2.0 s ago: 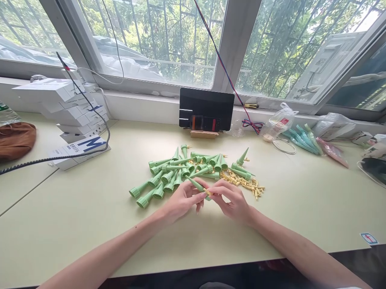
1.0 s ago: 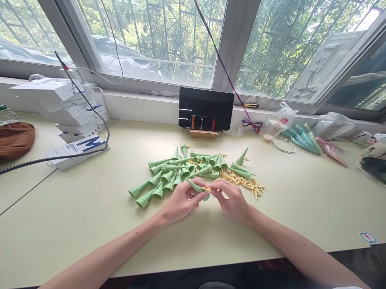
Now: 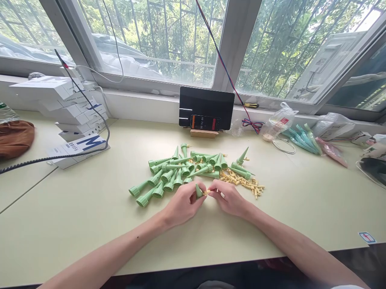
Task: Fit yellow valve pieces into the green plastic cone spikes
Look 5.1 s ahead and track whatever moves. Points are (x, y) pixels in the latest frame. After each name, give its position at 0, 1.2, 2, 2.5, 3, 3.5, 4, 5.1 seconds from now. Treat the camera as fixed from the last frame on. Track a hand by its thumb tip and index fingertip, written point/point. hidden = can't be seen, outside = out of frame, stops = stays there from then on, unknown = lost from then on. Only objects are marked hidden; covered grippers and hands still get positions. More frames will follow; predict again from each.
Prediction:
green plastic cone spike: (198, 191) (198, 191) (198, 192) (198, 194) (197, 197) stops

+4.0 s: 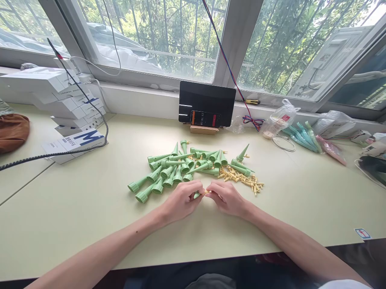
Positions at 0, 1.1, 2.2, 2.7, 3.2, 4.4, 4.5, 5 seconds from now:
green plastic cone spike: (196, 195) (197, 195) (198, 194) (198, 190) (203, 178) (202, 175) (204, 175) (225, 159)
small yellow valve piece: (206, 192) (206, 192) (206, 191) (206, 189) (207, 179) (206, 179) (207, 179) hidden
left hand: (201, 194)/(201, 199) (200, 194)/(201, 200) (201, 193)/(202, 199) (201, 191)/(205, 193) (199, 181)/(197, 172) (206, 203)/(199, 214) stops
right hand: (208, 193)/(208, 196) (209, 193)/(211, 198) (208, 192)/(211, 198) (207, 190)/(208, 193) (210, 179)/(210, 184) (206, 181)/(205, 181) (207, 182)/(205, 182) (228, 166)/(226, 169)

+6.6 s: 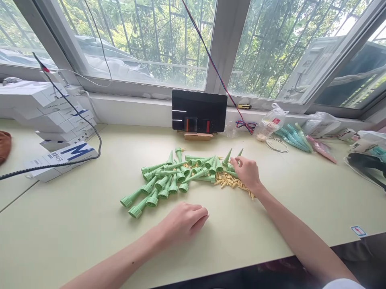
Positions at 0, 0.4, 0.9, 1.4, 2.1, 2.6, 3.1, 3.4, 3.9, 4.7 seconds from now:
green plastic cone spike: (199, 174) (199, 174) (199, 174) (195, 177) (195, 178) (199, 175) (197, 187) (190, 183) (190, 184) (198, 196)
green plastic cone spike: (208, 179) (208, 179) (208, 179) (208, 179) (199, 186) (208, 181) (208, 181) (208, 181) (204, 185) (211, 182)
left hand: (203, 215)/(198, 226) (206, 216)/(195, 226) (206, 215)/(195, 226) (203, 215)/(197, 225) (204, 214)/(198, 225) (201, 203)/(203, 206) (197, 190)/(199, 182) (197, 189)/(197, 180) (194, 188)/(197, 179) (203, 207)/(206, 194)
right hand: (232, 159)/(233, 164) (213, 177)/(212, 172) (206, 186)/(208, 169) (205, 184)/(204, 177) (202, 182)/(205, 181) (208, 179)/(209, 180) (203, 199)/(200, 200) (208, 190)/(205, 190) (213, 186)/(203, 180) (209, 183)/(207, 180)

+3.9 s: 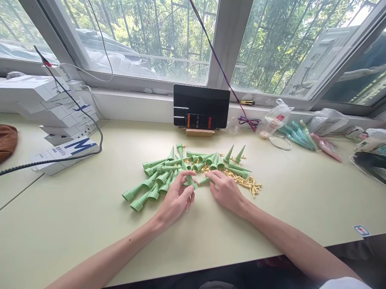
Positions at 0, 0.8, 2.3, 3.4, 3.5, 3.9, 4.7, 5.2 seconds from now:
green plastic cone spike: (191, 180) (199, 191) (199, 182) (202, 183) (201, 183) (201, 183) (199, 182) (194, 177)
green plastic cone spike: (205, 181) (212, 178) (190, 171) stops
small yellow valve piece: hidden hidden hidden hidden hidden (223, 178) (211, 184) (208, 188)
left hand: (195, 184)/(197, 175) (203, 203)/(207, 190) (204, 190)/(201, 178) (206, 193)/(205, 190) (206, 193)/(205, 190) (205, 193)/(205, 190) (204, 191)/(202, 188) (200, 185)/(199, 182)
right hand: (214, 182)/(204, 176) (210, 179)/(208, 177) (213, 173)/(208, 171) (225, 171)/(225, 174) (224, 176)/(224, 177) (221, 182)/(221, 180) (211, 185)/(218, 190) (209, 192)/(211, 192)

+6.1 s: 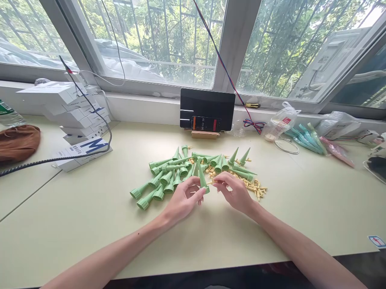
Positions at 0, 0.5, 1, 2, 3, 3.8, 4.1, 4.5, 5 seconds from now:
right hand: (216, 183)/(214, 184) (216, 184)/(212, 185) (216, 184)/(212, 185) (216, 185)/(217, 192) (217, 183)/(212, 184) (217, 183)/(215, 190) (216, 182)/(215, 188) (215, 184)/(209, 180) (215, 185)/(210, 185)

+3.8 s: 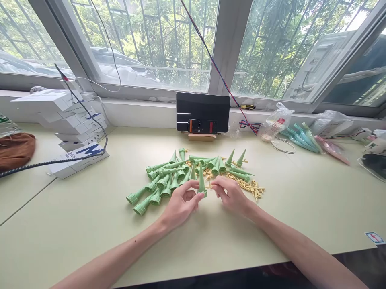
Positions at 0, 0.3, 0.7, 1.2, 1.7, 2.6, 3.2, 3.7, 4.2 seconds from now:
right hand: (214, 185)/(213, 192) (214, 184)/(213, 191) (212, 186)/(206, 183) (212, 187)/(207, 188) (212, 188)/(214, 196) (213, 186)/(208, 186) (210, 189)/(211, 193) (211, 188)/(212, 194) (212, 188)/(216, 198)

